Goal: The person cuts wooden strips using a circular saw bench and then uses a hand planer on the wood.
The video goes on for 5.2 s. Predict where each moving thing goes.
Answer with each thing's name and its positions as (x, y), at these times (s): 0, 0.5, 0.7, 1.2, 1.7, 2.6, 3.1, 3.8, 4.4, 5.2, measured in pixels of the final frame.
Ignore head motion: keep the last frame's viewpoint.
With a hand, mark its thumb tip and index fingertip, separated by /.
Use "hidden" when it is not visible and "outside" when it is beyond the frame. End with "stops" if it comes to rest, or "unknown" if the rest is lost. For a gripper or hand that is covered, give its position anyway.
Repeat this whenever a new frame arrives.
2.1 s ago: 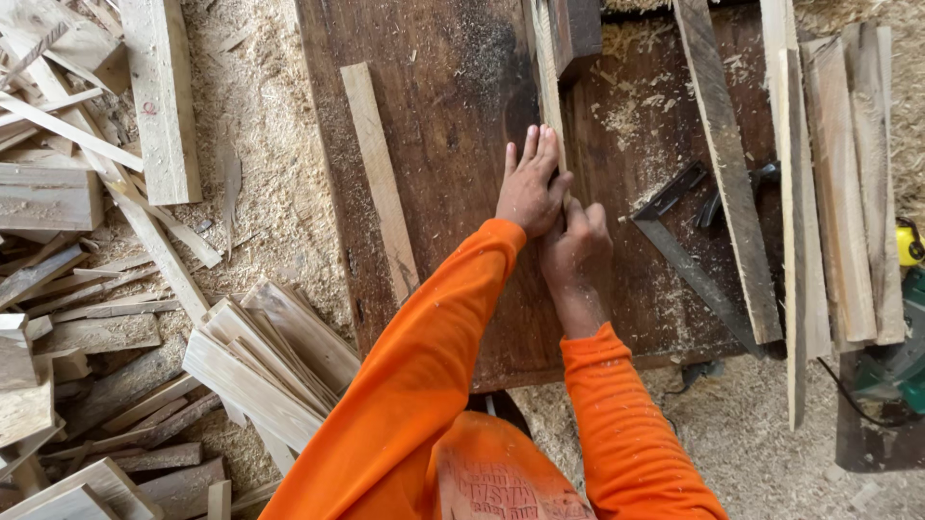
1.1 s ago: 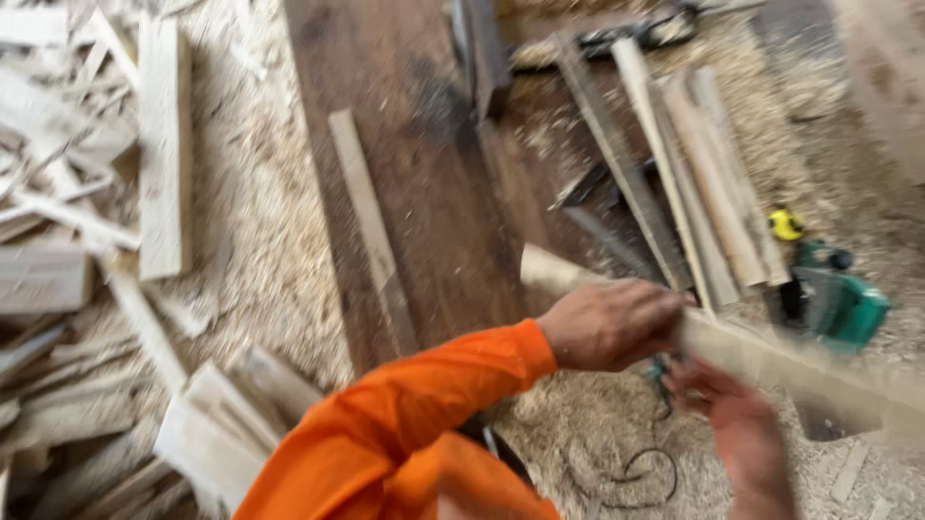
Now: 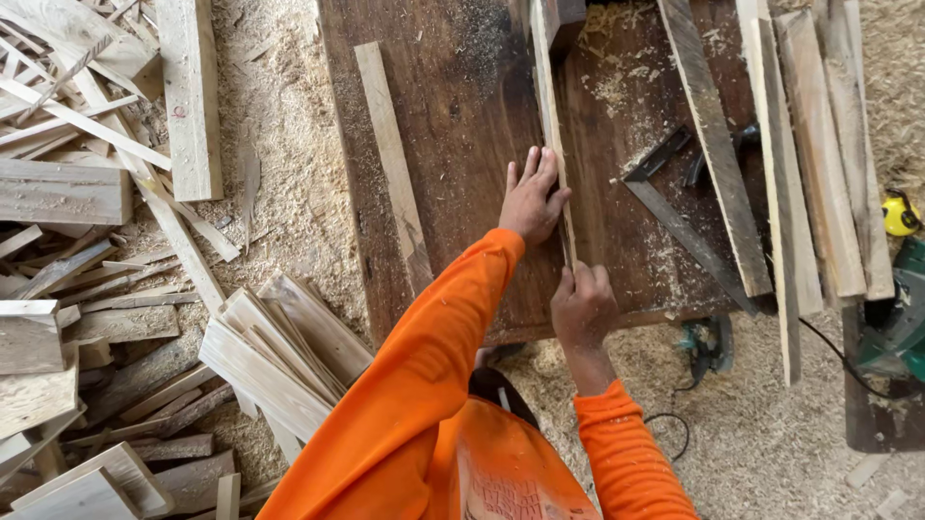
pale wooden strip: (552, 130) (553, 102) (549, 88) (547, 70) (543, 60) (546, 42) (546, 29) (550, 50) (594, 268) (422, 211)
dark-faced wooden strip: (714, 137) (714, 137) (714, 137) (714, 137) (714, 137) (714, 137) (714, 137) (714, 137) (714, 137) (722, 164)
thin pointed wood offcut: hidden hidden hidden hidden hidden hidden hidden hidden (549, 243) (331, 260)
left hand: (566, 192)/(550, 152) (570, 169)/(550, 131) (571, 176)/(549, 133) (567, 158)/(547, 116) (561, 124)/(540, 84) (560, 127)/(542, 90) (566, 102)/(548, 77) (579, 140)/(555, 114) (542, 312)/(546, 314) (285, 306)/(277, 296)
right hand: (568, 270)/(576, 265) (561, 217)/(568, 214) (550, 205)/(563, 201) (553, 203)/(570, 198) (552, 179)/(569, 182) (540, 156)/(561, 155) (542, 131)/(562, 132) (555, 149)/(569, 149) (604, 428)/(598, 432) (746, 277)/(770, 263)

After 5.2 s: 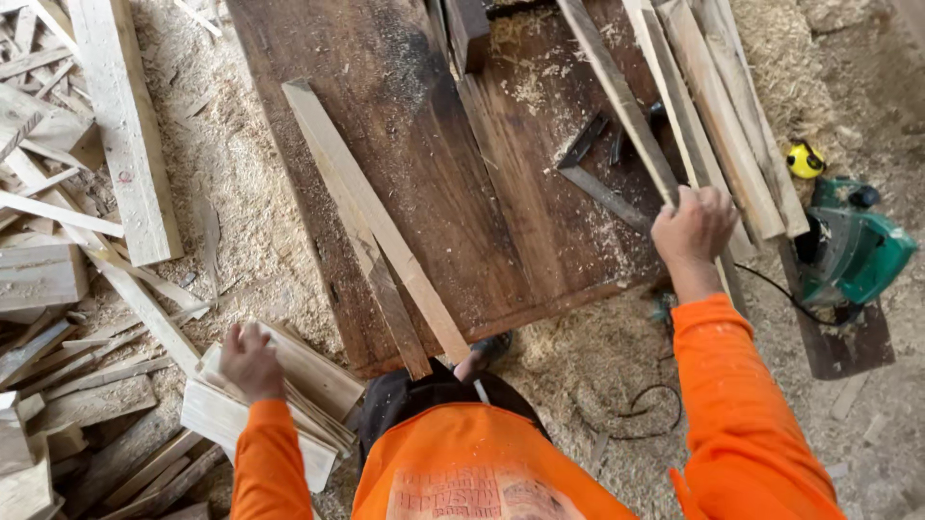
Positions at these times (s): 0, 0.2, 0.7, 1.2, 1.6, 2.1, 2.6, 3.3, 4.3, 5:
dark-faced wooden strip: (629, 116) (606, 117) (488, 194) (494, 151) (488, 147) (479, 120) (463, 68) (452, 33) (610, 155) (489, 153)
thin pointed wood offcut: (295, 286) (244, 300) stops
left hand: (250, 324)/(241, 318) (322, 262)/(318, 250) (515, 215)/(478, 189) (511, 189)/(493, 158) (506, 192)/(490, 159) (496, 159)/(480, 127) (490, 141)/(475, 111) (446, 197)/(429, 170) (628, 230)/(629, 207) (526, 218)/(499, 179)
right hand: (667, 207)/(684, 190) (640, 234)/(634, 244) (541, 321)/(547, 304) (534, 272)/(539, 263) (526, 277)/(531, 267) (516, 238)/(522, 232) (490, 165)/(496, 167) (472, 103)/(481, 112) (590, 358)/(601, 323) (530, 272)/(535, 263)

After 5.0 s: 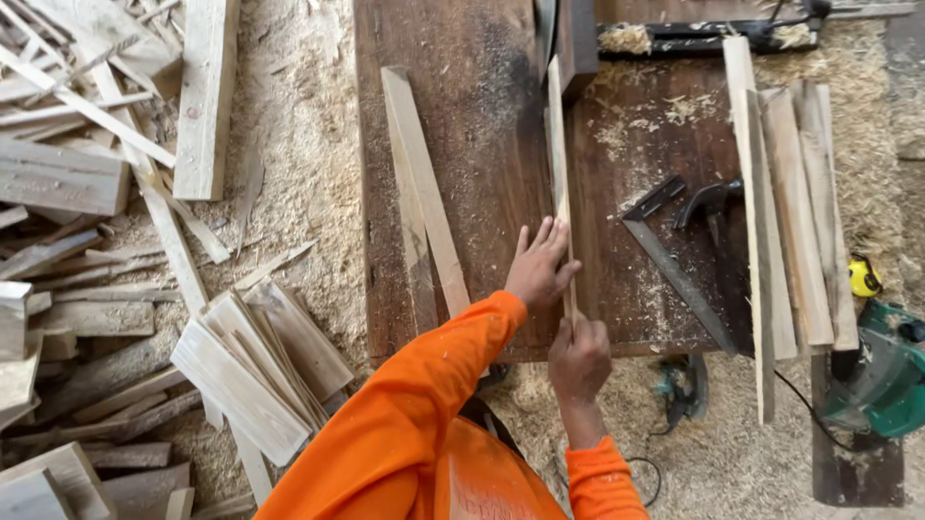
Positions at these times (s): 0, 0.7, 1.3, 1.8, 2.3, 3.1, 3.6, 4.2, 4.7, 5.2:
dark-faced wooden strip: (561, 195) (558, 106) (528, 164) (403, 222) (420, 233) (417, 225) stops
long bark-edged wooden strip: (759, 253) (759, 253) (759, 253) (759, 253) (727, 242) (566, 186) (564, 168) (560, 122) (549, 89) (558, 62)
left hand: (576, 265)/(561, 221) (459, 233)/(442, 200) (442, 255)/(408, 210) (497, 258)/(487, 220) (482, 289)/(489, 245) (575, 233)/(561, 193) (572, 201)/(559, 165) (571, 161)/(556, 127) (563, 166)/(551, 130) (531, 197)/(520, 157)
right hand: (566, 319)/(573, 311) (561, 189)/(566, 195) (545, 287)/(547, 284) (684, 328)/(718, 326) (690, 390)/(707, 404) (569, 318)/(580, 329) (566, 286)/(578, 297) (557, 231)/(574, 239) (544, 198)/(567, 192) (556, 130)/(571, 139)

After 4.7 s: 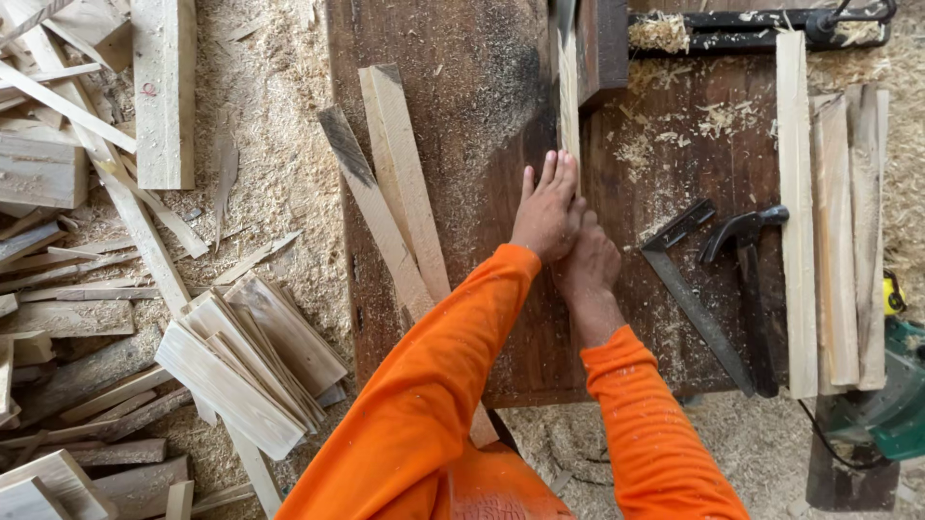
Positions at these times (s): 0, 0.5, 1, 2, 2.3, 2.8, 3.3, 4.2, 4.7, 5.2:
dark-faced wooden strip: (400, 267) (400, 267) (400, 267) (400, 267) (400, 267) (400, 267) (400, 267) (421, 248) (439, 275) (439, 275)
long bark-edged wooden strip: (569, 101) (581, 65) (590, 251) (594, 220) (586, 162) (581, 108) (588, 97) (527, 303) (499, 289) (499, 289)
orange-tinted wooden strip: (835, 243) (835, 243) (835, 243) (835, 243) (835, 243) (835, 243) (835, 243) (835, 243) (835, 243) (864, 241)
cream-white wooden strip: (798, 214) (798, 214) (798, 214) (798, 214) (798, 214) (798, 214) (798, 214) (798, 214) (843, 250) (848, 286)
left hand: (581, 195)/(568, 152) (546, 246)/(536, 198) (570, 334)/(615, 314) (602, 282)/(585, 231) (594, 221)/(579, 173) (598, 213)/(579, 173) (582, 202)/(560, 167) (454, 263)/(401, 232) (516, 321)/(495, 269) (511, 322)/(492, 273)
right hand: (557, 230)/(584, 223) (574, 149)/(590, 159) (594, 398)/(602, 408) (592, 361)/(606, 348) (584, 297)/(598, 289) (568, 238)/(590, 232) (584, 185)/(599, 192) (543, 429)/(550, 403) (810, 353)/(848, 354) (834, 350)/(874, 349)

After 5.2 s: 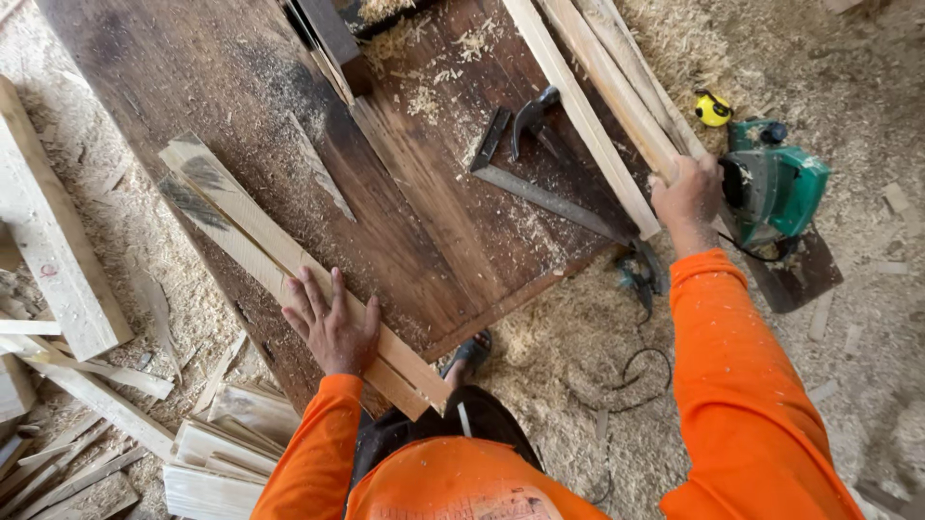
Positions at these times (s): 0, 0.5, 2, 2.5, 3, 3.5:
orange-tinted wooden strip: (614, 87) (618, 100) (435, 231) (435, 231) (425, 221) (311, 241)
light grainy wooden strip: (647, 79) (647, 79) (614, 108) (608, 115) (590, 226) (480, 247)
left hand: (374, 298)/(335, 268) (371, 298)/(334, 268) (368, 302)/(330, 271) (367, 297)/(327, 269) (483, 270)/(453, 227) (381, 266)/(344, 235)
right hand: (652, 179)/(675, 162) (665, 183)/(655, 186) (639, 212)/(658, 199) (653, 213)/(679, 201) (632, 345)/(588, 360) (573, 362)/(518, 396)

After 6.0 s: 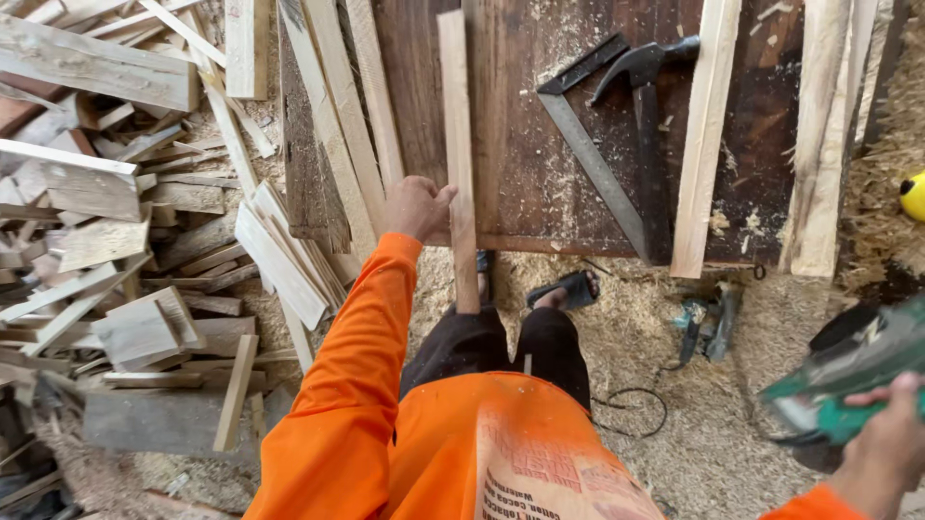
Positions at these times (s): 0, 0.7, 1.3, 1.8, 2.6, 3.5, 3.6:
light grainy wooden strip: (460, 162) (507, 181) (476, 153) (400, 79) (462, 186) (472, 182) (472, 184)
green electric hand planer: (853, 383) (525, 350) (424, 242) (399, 168) (400, 62) (528, 397) (540, 397)
left hand: (452, 183)/(439, 194) (499, 152)/(482, 79) (496, 110)/(476, 99) (448, 239)/(448, 259) (502, 277)/(515, 282) (483, 280)/(504, 292) (495, 286)/(509, 296)
right hand: (909, 426)/(923, 428) (585, 426)/(578, 397) (496, 305)/(506, 303) (469, 182)/(476, 189) outside/(417, 1) (599, 487)/(593, 458) (618, 483)/(610, 437)

